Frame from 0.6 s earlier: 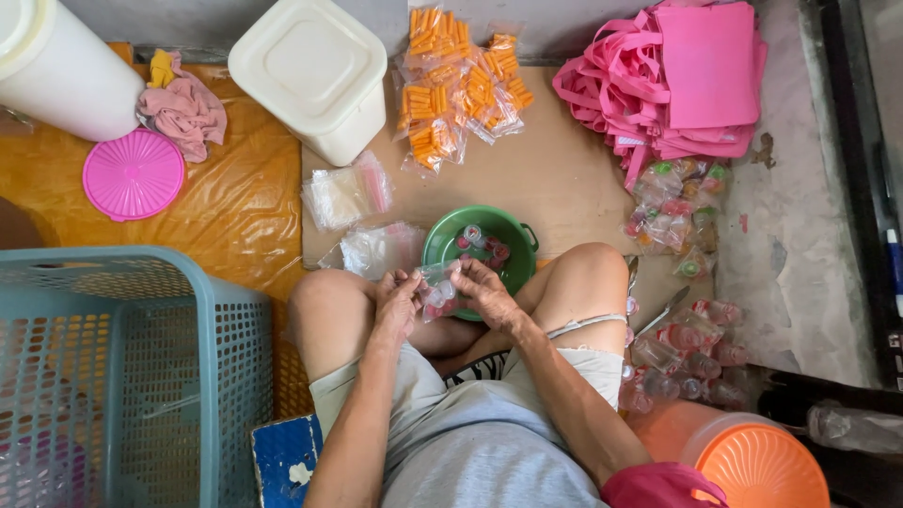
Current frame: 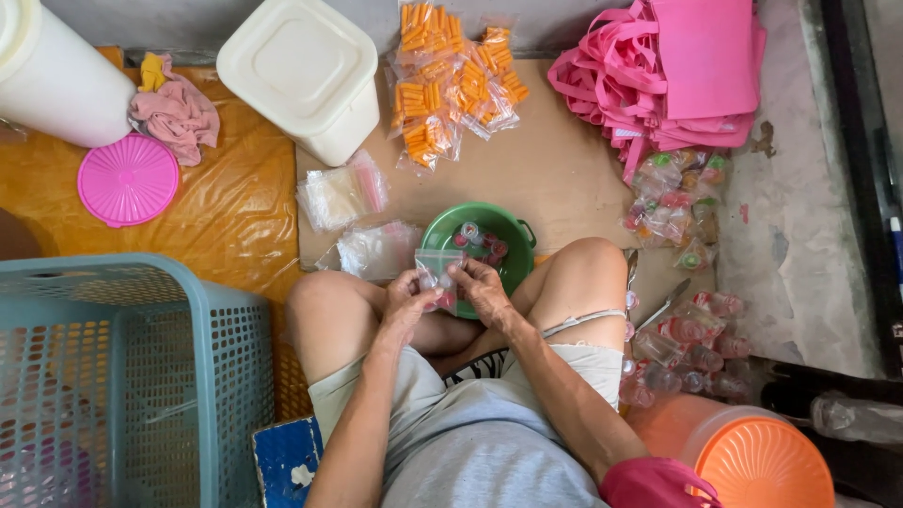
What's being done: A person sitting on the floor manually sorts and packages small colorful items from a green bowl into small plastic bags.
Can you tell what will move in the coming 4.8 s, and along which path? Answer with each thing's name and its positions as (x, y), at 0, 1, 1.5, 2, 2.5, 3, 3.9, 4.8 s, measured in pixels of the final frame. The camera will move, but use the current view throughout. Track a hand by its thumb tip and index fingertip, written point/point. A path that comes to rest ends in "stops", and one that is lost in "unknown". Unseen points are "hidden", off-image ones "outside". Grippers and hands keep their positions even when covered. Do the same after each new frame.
clear zip bag filled with jelly cups: (439, 278) (439, 293) (443, 280) (551, 253) (664, 225) stops
small clear zip bag: hidden hidden hidden hidden (395, 249) (396, 250) (443, 309) (471, 252)
left hand: (445, 288)/(429, 274) (444, 279)/(440, 276) (431, 265)/(430, 262) (423, 262)/(409, 264) (376, 239)/(369, 232) (390, 254)/(385, 247) (439, 302)/(439, 296) (377, 246)/(363, 235)
right hand: (445, 268)/(446, 274) (447, 271)/(447, 274) (451, 279)/(456, 269) (663, 238)/(673, 244) (573, 257)/(611, 236) (575, 254)/(607, 238) (455, 301)/(456, 287) (499, 259)/(495, 261)

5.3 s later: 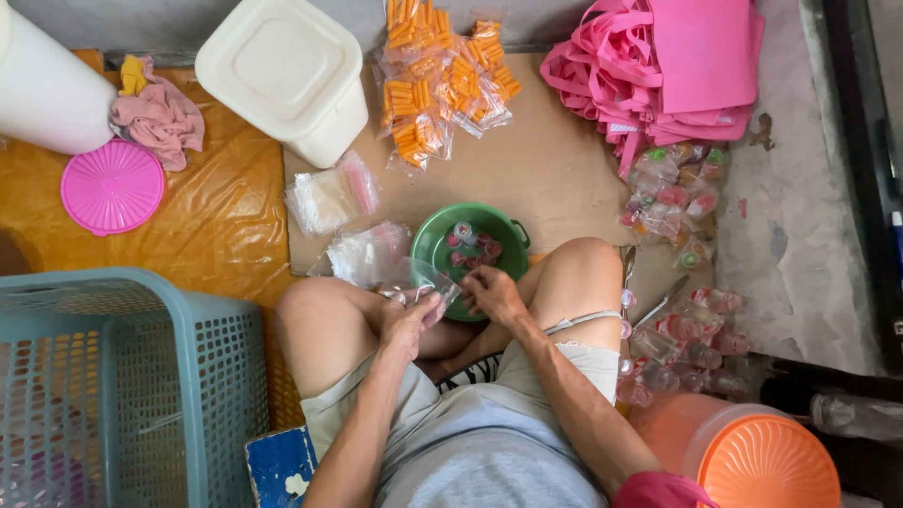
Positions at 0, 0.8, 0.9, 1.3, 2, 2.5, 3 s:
small clear zip bag: (432, 286) (392, 275) (388, 274) (378, 273) (394, 281) stops
handful of small jelly cups: hidden (476, 266) (477, 264) (434, 275) (431, 280) (438, 275) (423, 285)
left hand: (442, 292)/(430, 291) (408, 267)/(403, 278) (404, 268)/(400, 279) (403, 268)/(396, 278) (442, 287)/(430, 274) (423, 276)/(410, 274) (427, 279)/(414, 269)
right hand: (465, 280)/(464, 282) (486, 265)/(485, 255) (490, 263)/(494, 256) (437, 284)/(430, 268) (436, 286)/(432, 273) (428, 287)/(426, 277) (435, 289)/(427, 286)

